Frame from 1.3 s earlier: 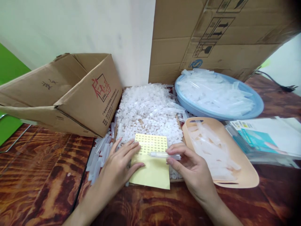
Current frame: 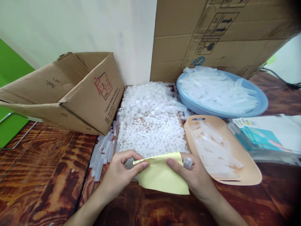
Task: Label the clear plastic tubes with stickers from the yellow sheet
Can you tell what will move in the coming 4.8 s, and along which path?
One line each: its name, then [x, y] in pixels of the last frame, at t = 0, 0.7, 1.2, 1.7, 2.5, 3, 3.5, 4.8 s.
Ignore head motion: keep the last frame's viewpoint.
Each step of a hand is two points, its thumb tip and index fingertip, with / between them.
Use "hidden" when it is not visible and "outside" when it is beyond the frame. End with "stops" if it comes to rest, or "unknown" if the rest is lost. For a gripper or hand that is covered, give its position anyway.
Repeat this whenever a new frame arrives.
yellow sticker sheet: [162, 173] [161, 173] [160, 174] [159, 174] [149, 148] [149, 148] [149, 148] hidden
clear plastic tube: [188, 163] [188, 170] [186, 180] [185, 183] [205, 196] [166, 190] [165, 190] [202, 190]
left hand: [147, 161]/[144, 164] [141, 160]/[143, 160] [140, 160]/[142, 161] [137, 160]/[140, 164] [148, 178]/[149, 184] [160, 190]/[161, 193] [161, 187]/[160, 192] unknown
right hand: [165, 160]/[164, 168] [165, 162]/[168, 179] [164, 169]/[170, 185] [164, 170]/[174, 187] [179, 166]/[183, 182] [158, 179]/[160, 191] [158, 180]/[160, 190] [196, 189]/[202, 197]

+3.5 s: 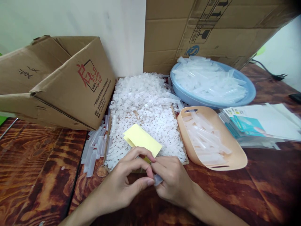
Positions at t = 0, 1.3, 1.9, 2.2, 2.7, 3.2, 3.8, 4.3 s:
yellow sticker sheet: [142, 141] hidden hidden [134, 155] [143, 166] stops
clear plastic tube: [158, 180] [193, 177] hidden hidden hidden hidden hidden hidden
clear plastic tube: hidden hidden hidden hidden hidden [191, 139] [147, 151] [146, 159]
right hand: [151, 170]/[153, 180] [186, 177]/[192, 184] [215, 137]/[219, 145] [198, 138]/[198, 135] [211, 92]/[211, 94] [178, 136]/[172, 128] [156, 154]/[151, 151] [156, 161]/[153, 169]

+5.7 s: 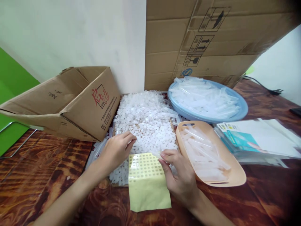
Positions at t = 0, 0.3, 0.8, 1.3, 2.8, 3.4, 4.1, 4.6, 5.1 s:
yellow sticker sheet: [148, 181] [148, 181] [148, 181] [148, 181] [148, 181] [148, 181] [150, 178] [148, 169] [148, 166]
clear plastic tube: [162, 157] [161, 157] [158, 157] [146, 165] [147, 170] [146, 175] [162, 157] [169, 166] [178, 158]
left hand: [134, 141]/[136, 143] [147, 134]/[146, 135] [136, 147]/[139, 146] [142, 167]/[143, 161] [140, 173]/[144, 167] [138, 175]/[141, 173] [137, 176]/[141, 166] [134, 166]/[140, 160] [130, 161]/[133, 163]
right hand: [164, 160]/[160, 162] [164, 159]/[161, 160] [161, 159]/[159, 163] [155, 168]/[151, 170] [154, 165]/[150, 170] [154, 167]/[151, 174] [167, 157]/[163, 152] [175, 154]/[168, 160] [170, 157]/[167, 154]

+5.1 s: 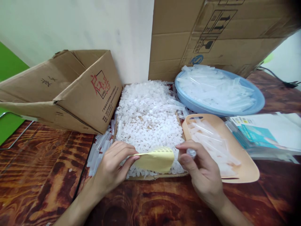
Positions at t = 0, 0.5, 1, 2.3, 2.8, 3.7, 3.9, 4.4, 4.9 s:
yellow sticker sheet: [154, 160] [153, 153] [162, 169] [161, 163] stops
clear plastic tube: [190, 153] [177, 152] [189, 163] [189, 161] [188, 162] stops
left hand: [135, 155]/[139, 157] [132, 154]/[136, 156] [137, 161]/[141, 165] [139, 156]/[140, 158] [139, 155]/[140, 157] stops
right hand: [181, 152]/[176, 148] [165, 152]/[169, 150] [165, 166]/[163, 167] [170, 155]/[171, 164] [169, 156]/[171, 165] [169, 156]/[168, 162] [169, 156]/[168, 162] [169, 157]/[168, 163] [168, 157]/[169, 166]

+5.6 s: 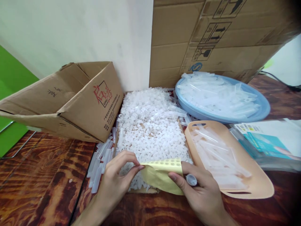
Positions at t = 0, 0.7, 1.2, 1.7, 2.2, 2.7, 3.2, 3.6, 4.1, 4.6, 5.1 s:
yellow sticker sheet: [162, 175] [162, 174] [162, 174] [162, 174] [162, 174] [163, 173] [163, 170] [164, 168] [164, 169] [160, 165] [161, 162]
clear plastic tube: [191, 180] [192, 181] [193, 181] [193, 182] [193, 182] [193, 183] [194, 181] [194, 176] [195, 174] [193, 165] [162, 185]
left hand: [140, 163]/[139, 167] [141, 165]/[141, 166] [139, 164]/[142, 168] [139, 164]/[142, 168] [138, 164]/[141, 168] [138, 165]/[141, 167] [136, 166]/[140, 171] [136, 165]/[143, 170] [136, 164]/[140, 166] [134, 162]/[136, 167] [152, 190]/[151, 194]
right hand: [170, 171]/[177, 185] [171, 170]/[178, 186] [172, 171]/[174, 182] [171, 172]/[182, 188] [173, 172]/[178, 185] [173, 172]/[178, 186] [173, 172]/[182, 190] [173, 167]/[187, 188] [174, 165]/[186, 185] [172, 161]/[181, 161] [160, 185]/[158, 194]

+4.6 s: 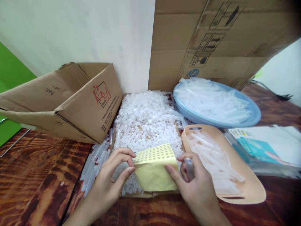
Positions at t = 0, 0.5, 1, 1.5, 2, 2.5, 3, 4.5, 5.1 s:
clear plastic tube: [189, 168] [157, 187] [155, 194] [155, 197] [158, 198] [177, 198] [226, 197] hidden hidden
clear plastic tube: hidden hidden hidden hidden hidden hidden hidden [154, 176] [144, 184]
left hand: [130, 164]/[132, 169] [148, 192]/[146, 196] [148, 191]/[148, 196] [152, 196]/[148, 199] [150, 205]/[146, 185] [137, 178]/[138, 179] [129, 159]/[129, 157] [131, 160]/[136, 154] [145, 181]/[137, 188]
right hand: [169, 163]/[177, 163] [156, 188]/[153, 197] [157, 192]/[152, 202] [159, 195]/[153, 202] [153, 198]/[157, 205] [172, 203]/[183, 208] [227, 194]/[227, 210] [155, 181]/[145, 171] [153, 188]/[145, 190]

